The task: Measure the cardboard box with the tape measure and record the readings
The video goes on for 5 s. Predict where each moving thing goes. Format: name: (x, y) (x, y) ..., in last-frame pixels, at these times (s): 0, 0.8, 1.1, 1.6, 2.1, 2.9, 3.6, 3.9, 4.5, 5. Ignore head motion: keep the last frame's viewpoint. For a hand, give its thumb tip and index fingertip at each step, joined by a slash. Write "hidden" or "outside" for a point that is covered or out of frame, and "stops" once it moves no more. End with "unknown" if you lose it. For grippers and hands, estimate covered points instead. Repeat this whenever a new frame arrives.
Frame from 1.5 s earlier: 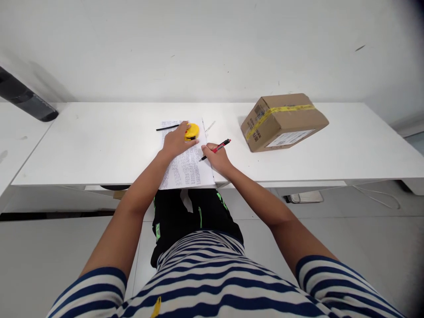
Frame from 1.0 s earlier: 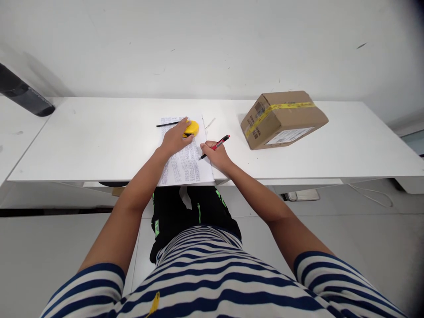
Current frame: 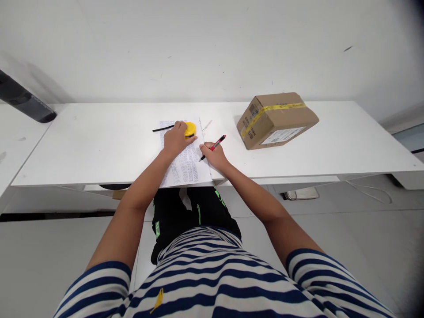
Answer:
yellow tape measure: (189, 130) (237, 139) (272, 146) (355, 171) (336, 183) (392, 124) (328, 126) (356, 150) (297, 170) (298, 164)
red and black pen: (213, 148) (189, 149) (180, 150) stops
cardboard box with yellow tape: (276, 121) (276, 121) (276, 121) (280, 122) (263, 146) stops
right hand: (200, 146)/(211, 153) (206, 143)/(212, 122) (279, 153)/(287, 130) (352, 172)/(381, 170) (315, 200)/(371, 168) (370, 124)/(390, 115) (318, 124)/(331, 117) (320, 156)/(367, 133) (298, 174)/(327, 166) (286, 164)/(311, 156)

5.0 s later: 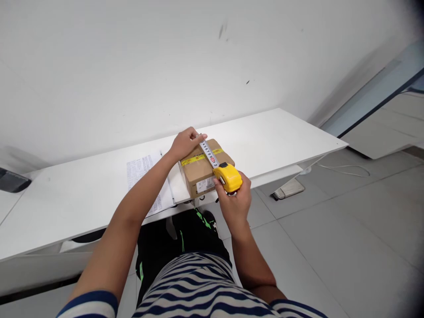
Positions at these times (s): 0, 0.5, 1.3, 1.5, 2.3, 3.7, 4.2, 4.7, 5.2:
yellow tape measure: (228, 178) (231, 201) (227, 193) (216, 194) (231, 161) (196, 218) (121, 199) (144, 163) (142, 164)
red and black pen: (143, 189) (143, 189) (143, 189) (143, 189) (143, 189) (143, 189) (143, 189) (155, 186) (163, 191)
cardboard box with yellow tape: (205, 169) (206, 164) (190, 163) stops
left hand: (206, 137)/(197, 142) (216, 177)/(213, 170) (181, 192)/(172, 176) (167, 193)/(175, 195) (174, 175)/(172, 195) (161, 212)/(166, 224) (98, 195)/(130, 194) (142, 157)/(141, 163) (137, 159)/(137, 163)
right hand: (215, 181)/(232, 170) (214, 203)/(239, 193) (249, 197)/(220, 193) (228, 207)/(217, 182) (209, 175)/(244, 155) (174, 232)/(204, 209) (147, 193)/(140, 179) (161, 186)/(163, 182) (160, 190)/(163, 184)

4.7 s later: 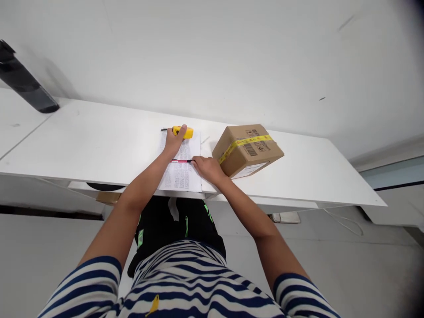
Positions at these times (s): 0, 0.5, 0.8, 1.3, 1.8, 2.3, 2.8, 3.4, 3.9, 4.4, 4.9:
yellow tape measure: (184, 133) (182, 133) (187, 140) (191, 143) (191, 144) (191, 143) (191, 143) (191, 142) (191, 143) (190, 142) (186, 132)
red and black pen: (182, 161) (194, 169) (207, 177) (206, 168) (206, 167) (207, 168) (207, 168) (207, 168) (208, 170) (199, 167) (168, 159)
left hand: (186, 126)/(179, 131) (181, 125)/(176, 130) (195, 143)/(182, 137) (198, 150)/(187, 138) (197, 151)/(188, 138) (197, 151)/(188, 138) (198, 151)/(189, 138) (198, 151)/(188, 137) (198, 151)/(185, 137) (197, 149)/(183, 136) (193, 136)/(175, 128)
right hand: (192, 163)/(192, 160) (194, 167)/(197, 163) (195, 165)/(194, 167) (192, 163)/(197, 173) (193, 163)/(197, 173) (193, 163)/(199, 173) (194, 163)/(201, 173) (194, 164)/(200, 173) (195, 161)/(197, 171) (194, 165)/(198, 153) (194, 161)/(199, 150)

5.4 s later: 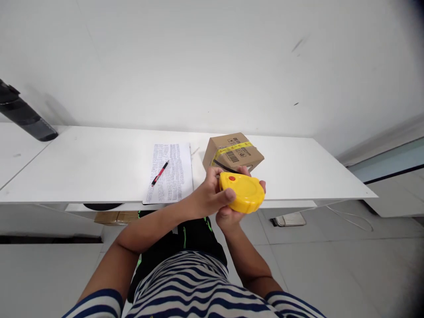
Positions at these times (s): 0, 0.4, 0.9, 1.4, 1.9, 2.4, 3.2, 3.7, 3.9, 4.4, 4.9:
yellow tape measure: (242, 192) (300, 192) (307, 157) (269, 134) (270, 135) (274, 140) (271, 138) (271, 137) (271, 138) (268, 133) (269, 135)
left hand: (236, 194)/(224, 178) (286, 182)/(264, 179) (253, 160)/(231, 165) (224, 149)/(208, 147) (228, 147)/(212, 142) (227, 147)/(215, 142) (225, 147)/(213, 141) (226, 148)/(213, 142) (226, 147)/(213, 142) (222, 147)/(210, 143) (226, 148)/(213, 142)
right hand: (217, 214)/(245, 169) (285, 211)/(311, 179) (306, 160)/(306, 146) (269, 128)/(266, 131) (270, 131)/(268, 134) (274, 135)/(274, 138) (268, 133)/(270, 135) (267, 134)/(271, 135) (267, 134)/(271, 136) (260, 130)/(274, 125) (258, 135)/(275, 128)

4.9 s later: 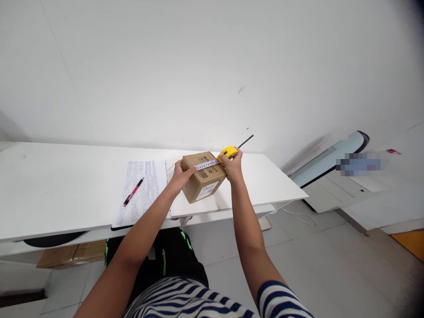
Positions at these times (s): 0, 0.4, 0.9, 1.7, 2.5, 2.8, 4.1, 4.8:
yellow tape measure: (228, 154) (229, 154) (227, 155) (235, 176) (233, 174) (234, 176) (205, 205) (197, 214)
cardboard box with yellow tape: (203, 177) (203, 177) (203, 177) (203, 175) (203, 174) (203, 174) (211, 175) (211, 175)
right hand: (220, 154)/(232, 148) (222, 153)/(234, 148) (228, 157)/(230, 149) (227, 172)/(244, 170) (225, 173)/(240, 164) (223, 175)/(245, 167) (197, 215)/(211, 210) (193, 223)/(194, 222)

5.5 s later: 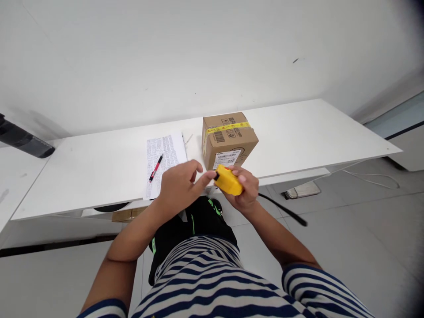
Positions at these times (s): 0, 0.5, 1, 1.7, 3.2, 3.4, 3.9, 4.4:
yellow tape measure: (229, 181) (275, 171) (226, 163) (240, 120) (172, 212) (139, 225) (141, 148) (165, 147)
red and black pen: (156, 168) (156, 168) (156, 168) (156, 168) (156, 168) (156, 168) (193, 159) (188, 168)
cardboard box with yellow tape: (229, 141) (201, 142) (208, 150) stops
left hand: (214, 170)/(200, 176) (201, 159)/(185, 135) (209, 173)/(206, 179) (194, 142)/(184, 151) (168, 219)/(172, 198) (127, 223)/(139, 215) (138, 137)/(145, 142) (158, 133)/(167, 141)
right hand: (217, 185)/(237, 181) (286, 166)/(283, 163) (230, 173)/(228, 148) (240, 127)/(239, 109) (176, 219)/(171, 196) (155, 186)/(145, 176) (177, 154)/(178, 158) (174, 167)/(185, 174)

